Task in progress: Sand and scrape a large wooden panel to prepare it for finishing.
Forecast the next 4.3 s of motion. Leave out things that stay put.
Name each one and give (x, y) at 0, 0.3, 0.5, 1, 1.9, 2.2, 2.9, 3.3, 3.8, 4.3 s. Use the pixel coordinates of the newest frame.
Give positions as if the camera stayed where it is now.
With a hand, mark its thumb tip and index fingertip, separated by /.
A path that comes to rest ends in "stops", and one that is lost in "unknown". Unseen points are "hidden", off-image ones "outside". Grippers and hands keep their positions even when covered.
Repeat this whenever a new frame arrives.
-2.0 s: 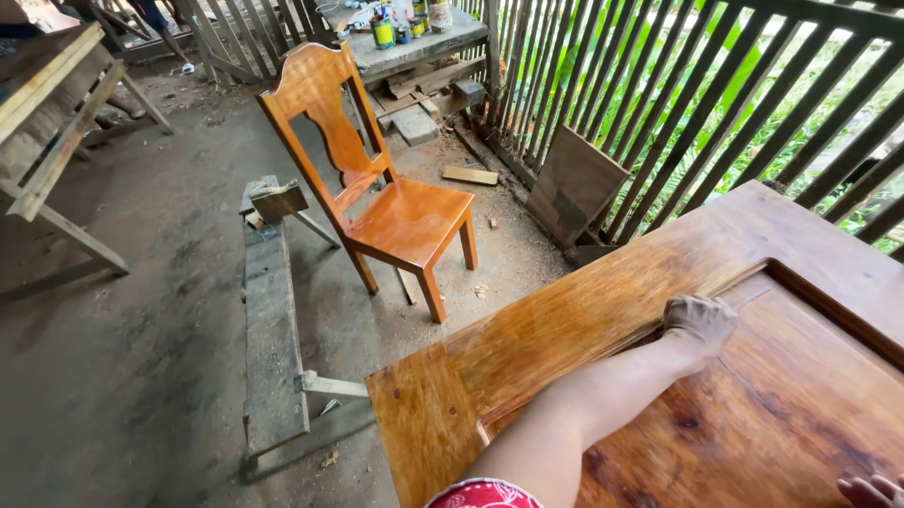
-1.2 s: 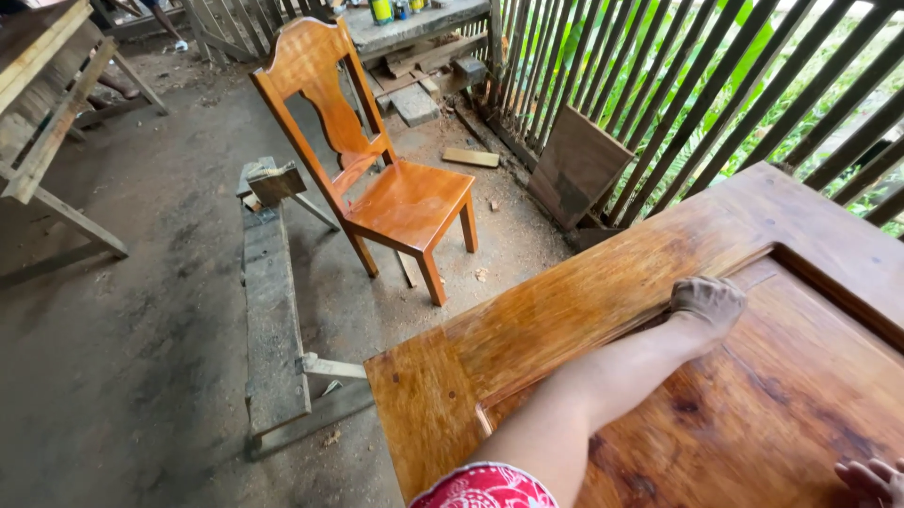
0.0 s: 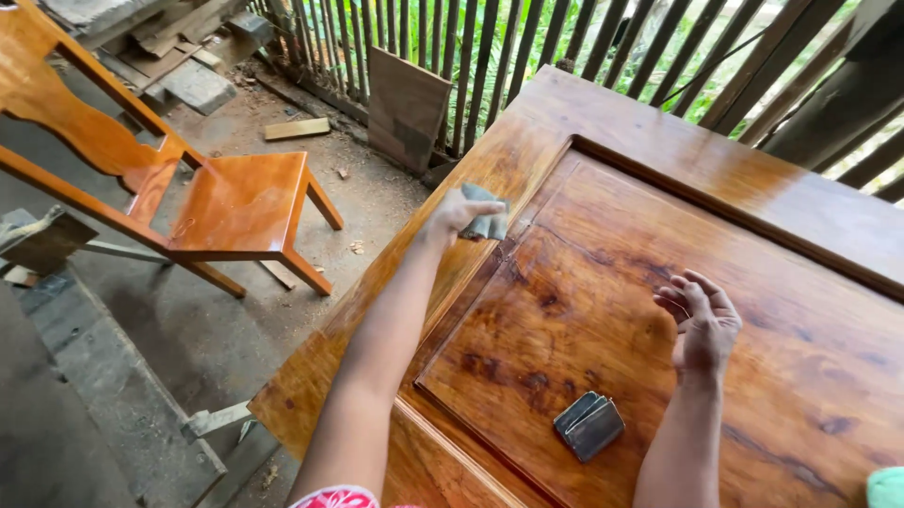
folded gray sandpaper: (484, 214) (465, 233) (478, 251) (506, 284) (515, 246) (525, 248) (536, 220) (552, 231) (531, 219) (535, 216)
left hand: (502, 209)/(497, 206) (482, 211)/(471, 227) (476, 211)/(498, 245) (455, 256)/(464, 247) (453, 176)/(458, 171) (461, 173)/(466, 171) (459, 167)/(465, 163) stops
right hand: (689, 286)/(688, 275) (522, 284)/(526, 253) (472, 258)/(495, 238) (503, 274)/(519, 277) (500, 245)/(519, 239) (510, 243)/(529, 240) (524, 220)/(539, 214) (535, 236)/(551, 229) (521, 229)/(534, 226) (528, 223)/(540, 219)

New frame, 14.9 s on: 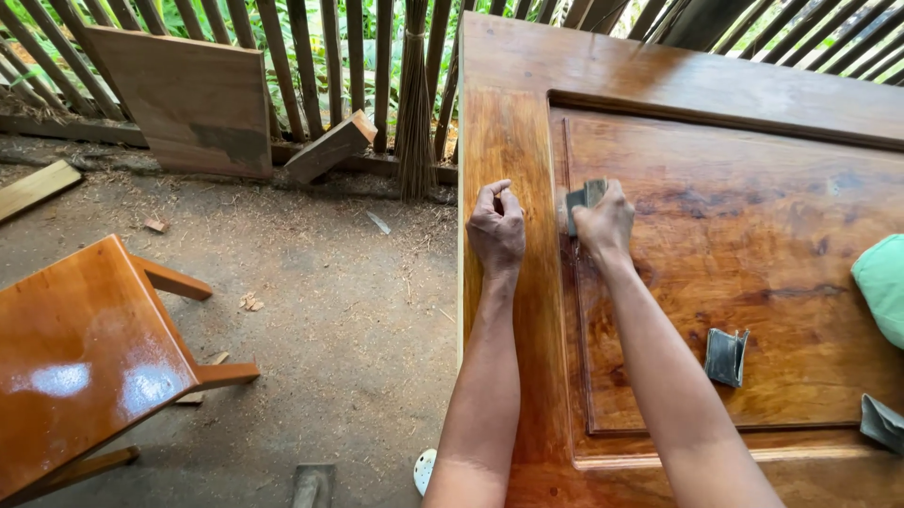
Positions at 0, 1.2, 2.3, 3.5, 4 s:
folded gray sandpaper: (583, 202) (626, 256) (605, 328) (547, 297) (548, 295)
left hand: (508, 195)/(514, 187) (603, 283)/(583, 256) (602, 331)/(595, 320) (564, 293)/(547, 304) (566, 290)/(550, 302)
right hand: (577, 215)/(587, 199) (662, 217)/(628, 232) (636, 323)/(620, 304) (582, 244)/(573, 219) (579, 244)/(570, 219)

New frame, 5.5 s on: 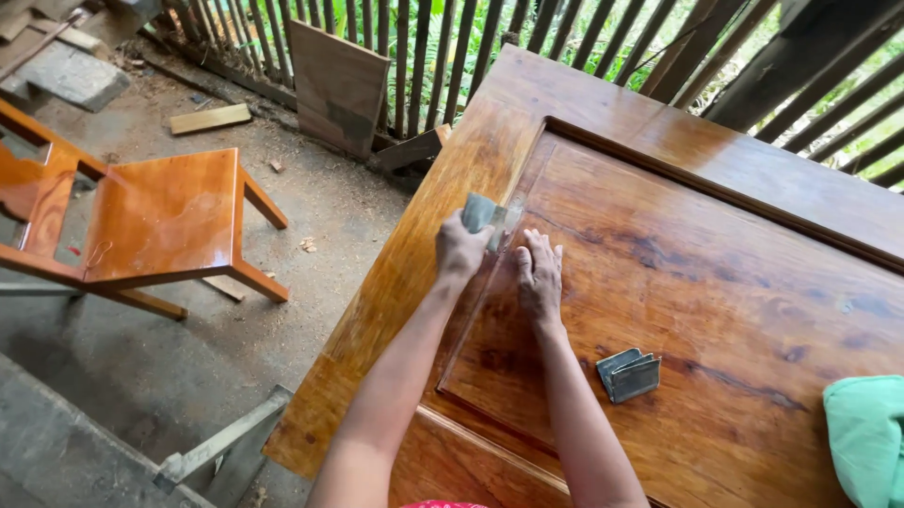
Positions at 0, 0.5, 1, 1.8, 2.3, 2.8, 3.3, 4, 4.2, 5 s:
folded gray sandpaper: (484, 219) (509, 198) (519, 199) (519, 195) (526, 189) (528, 184) (523, 195) (526, 193) (522, 190) (528, 185)
left hand: (488, 231)/(477, 218) (513, 212)/(503, 197) (522, 212)/(513, 203) (519, 214)/(508, 207) (521, 196)/(513, 199) (520, 199)/(512, 200) (518, 213)/(507, 209) (518, 205)/(510, 211) (515, 204)/(508, 208) (521, 204)/(514, 204)
right hand: (519, 247)/(525, 229) (544, 249)/(549, 233) (553, 249)/(555, 236) (557, 240)/(556, 230) (557, 243)/(554, 235) (554, 228)/(548, 219) (559, 234)/(558, 224) (562, 234)/(560, 220) (561, 216)/(557, 204) (568, 226)/(567, 216)

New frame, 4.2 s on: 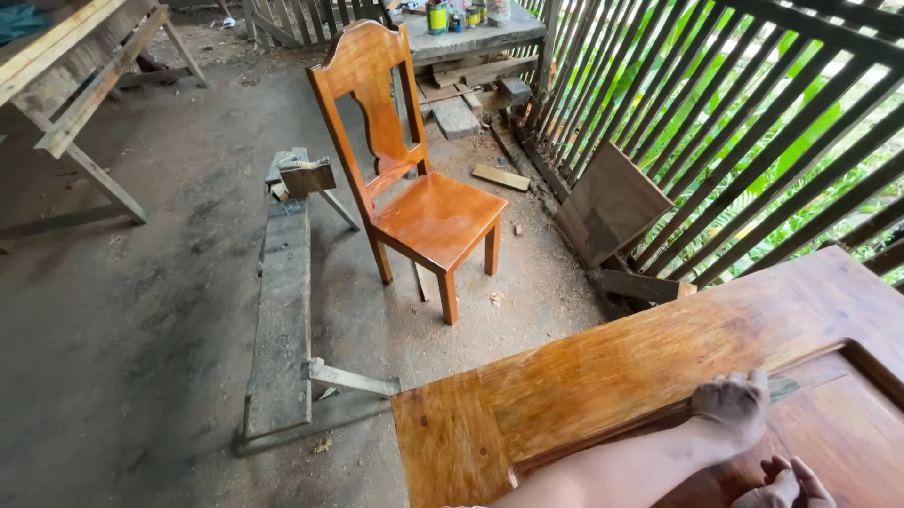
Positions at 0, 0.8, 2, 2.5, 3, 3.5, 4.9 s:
folded gray sandpaper: (780, 387) (792, 387) (775, 392) (765, 398) stops
left hand: (760, 393)/(747, 392) (768, 399)/(757, 393) (754, 405)/(751, 387) (745, 412)/(741, 396) (752, 413)/(746, 395) (753, 413)/(746, 395) (738, 411)/(736, 398)
right hand: (800, 462)/(802, 445) (808, 476)/(813, 465) outside outside outside stops

